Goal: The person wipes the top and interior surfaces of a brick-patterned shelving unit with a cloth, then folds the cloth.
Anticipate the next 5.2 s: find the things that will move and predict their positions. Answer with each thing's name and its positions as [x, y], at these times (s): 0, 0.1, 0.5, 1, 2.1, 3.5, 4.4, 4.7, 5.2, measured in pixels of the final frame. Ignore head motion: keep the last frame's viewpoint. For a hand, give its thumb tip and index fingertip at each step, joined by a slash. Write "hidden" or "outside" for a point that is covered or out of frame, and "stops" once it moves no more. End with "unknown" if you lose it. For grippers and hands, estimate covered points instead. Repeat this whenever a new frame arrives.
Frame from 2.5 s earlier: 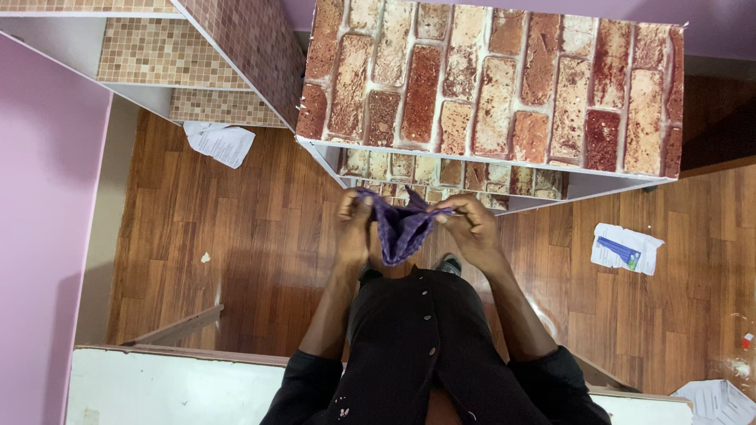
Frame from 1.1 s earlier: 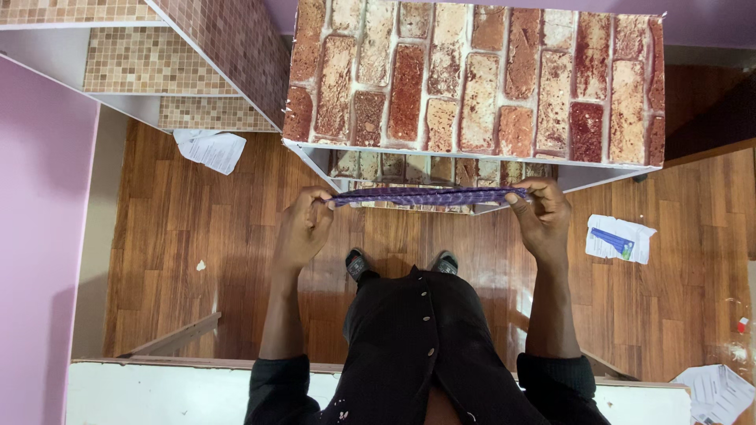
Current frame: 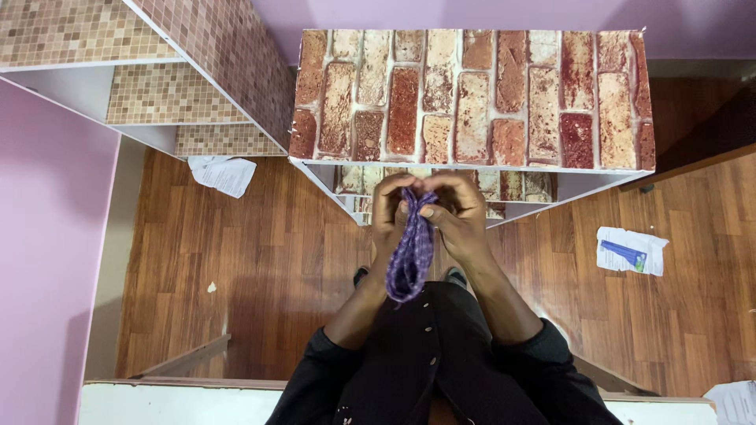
purple checked cloth: [410, 248] [416, 247] [417, 213] [419, 201] [407, 239] [411, 235] [400, 212] [389, 233] [396, 219]
left hand: [409, 202]/[412, 181] [429, 215]/[428, 183] [388, 189]/[383, 186] [371, 171]/[370, 166] [396, 234]/[374, 200] [388, 233]/[389, 217] [369, 232]/[373, 220] [364, 232]/[364, 221] [373, 239]/[376, 231]
right hand: [418, 209]/[425, 185] [419, 209]/[434, 173] [444, 248]/[443, 205] [446, 201]/[436, 199] [428, 240]/[429, 228] [436, 235]/[437, 222] [429, 236]/[426, 224] [411, 227]/[403, 217] [434, 240]/[431, 225]

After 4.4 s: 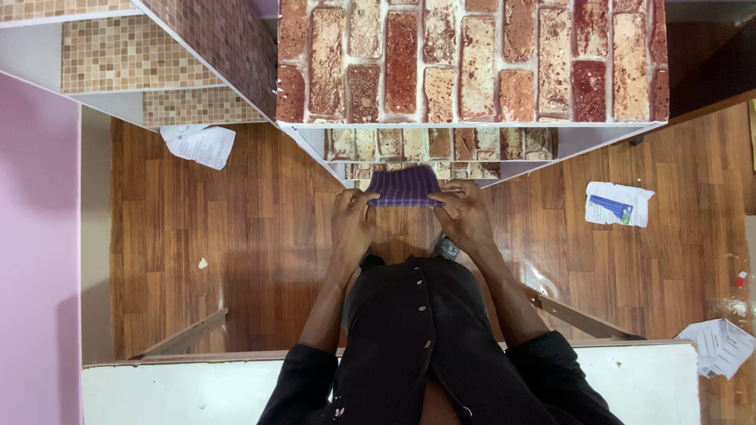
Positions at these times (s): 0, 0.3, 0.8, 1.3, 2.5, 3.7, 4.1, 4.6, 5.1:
purple checked cloth: [404, 187] [394, 210] [401, 194] [484, 240] [462, 262] [428, 150] [369, 142] [369, 153] [462, 154]
left hand: [372, 209]/[376, 196] [367, 209]/[367, 198] [377, 216]/[381, 208] [462, 264]/[464, 233] [447, 269]/[440, 262] [408, 167]/[412, 145] [360, 149]/[357, 134] [363, 162]/[364, 143] [446, 171]/[456, 144]
right hand: [435, 211]/[432, 198] [417, 203]/[408, 192] [442, 215]/[438, 199] [468, 253]/[463, 243] [487, 266]/[484, 256] [435, 169]/[441, 146] [364, 163]/[367, 143] [367, 170]/[368, 151] [463, 172]/[460, 148]

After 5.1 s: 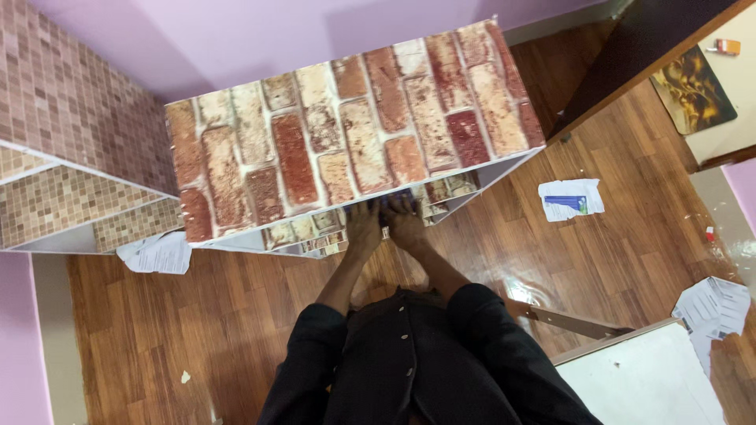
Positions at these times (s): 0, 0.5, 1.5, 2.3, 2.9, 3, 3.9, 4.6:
purple checked cloth: [385, 203] [429, 196] [394, 207] [349, 224] [313, 233] [333, 230] [452, 193] [334, 224]
left hand: [376, 222]/[377, 196] [418, 216]/[421, 188] [388, 231]/[385, 202] [328, 243]/[331, 222] [305, 249]/[299, 232] [325, 241]/[319, 227] [441, 212]/[442, 184] [324, 233]/[322, 215]
right hand: [391, 219]/[380, 199] [432, 209]/[426, 190] [403, 224]/[398, 204] [356, 238]/[343, 219] [332, 248]/[316, 231] [349, 243]/[337, 226] [447, 207]/[452, 185] [343, 232]/[333, 210]

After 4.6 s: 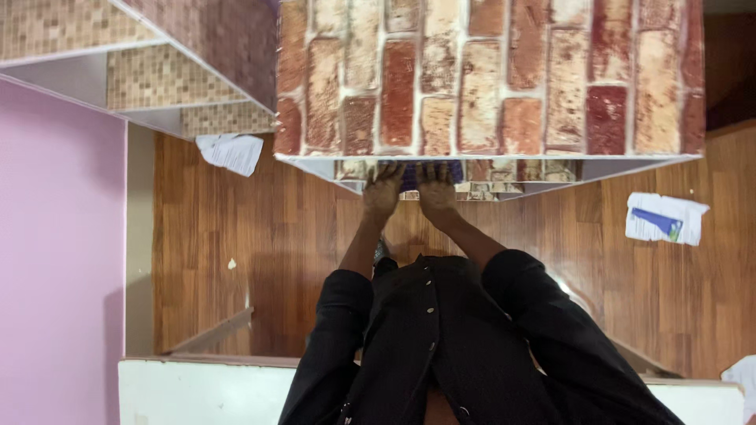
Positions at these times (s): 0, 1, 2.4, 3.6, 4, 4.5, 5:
purple checked cloth: [416, 175] [478, 173] [396, 169] [472, 174] [395, 175] [464, 178] [534, 184]
left hand: [403, 181]/[406, 162] [464, 186]/[463, 167] [390, 197]/[384, 169] [452, 208]/[448, 173] [381, 210]/[369, 175] [453, 210]/[450, 167] [521, 204]/[528, 168]
right hand: [422, 185]/[418, 160] [482, 197]/[480, 175] [408, 209]/[398, 178] [462, 208]/[478, 174] [396, 219]/[396, 182] [464, 212]/[474, 174] [525, 201]/[547, 172]

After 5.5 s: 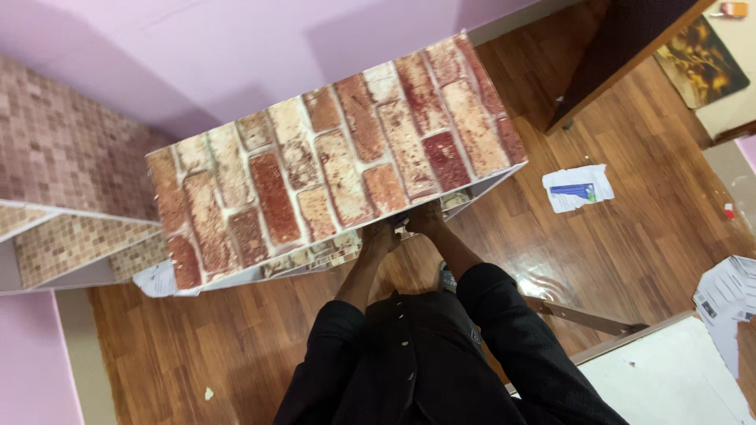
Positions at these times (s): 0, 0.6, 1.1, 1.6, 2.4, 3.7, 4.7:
purple checked cloth: [402, 218] [289, 261] [291, 263] [320, 255] [441, 208] [351, 235] [368, 231]
left hand: [399, 235]/[399, 214] [289, 276]/[268, 254] [300, 277]/[273, 255] [324, 244]/[304, 219] [427, 235]/[423, 203] [341, 241]/[337, 233] [348, 242]/[348, 235]
right hand: [411, 229]/[408, 210] [312, 275]/[292, 244] [304, 274]/[288, 246] [319, 259]/[311, 234] [442, 204]/[447, 190] [364, 252]/[358, 227] [371, 253]/[375, 217]

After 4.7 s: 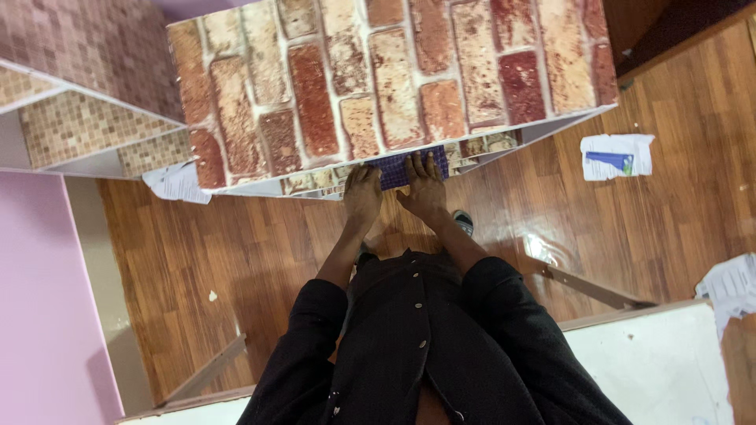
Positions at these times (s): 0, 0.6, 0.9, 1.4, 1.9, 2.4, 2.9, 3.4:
purple checked cloth: [400, 169] [409, 164] [413, 165] [361, 178] [372, 178] [478, 158] [422, 164] [373, 188]
left hand: [378, 176]/[378, 169] [400, 169]/[396, 161] [398, 162]/[396, 160] [342, 187]/[339, 179] [365, 191]/[357, 180] [454, 175]/[461, 152] [388, 187]/[403, 169] [361, 208]/[361, 198]
right hand: [398, 193]/[410, 156] [413, 192]/[413, 159] [413, 195]/[415, 160] [368, 205]/[366, 166] [392, 196]/[385, 169] [476, 188]/[488, 156] [418, 191]/[422, 164] [378, 222]/[374, 191]

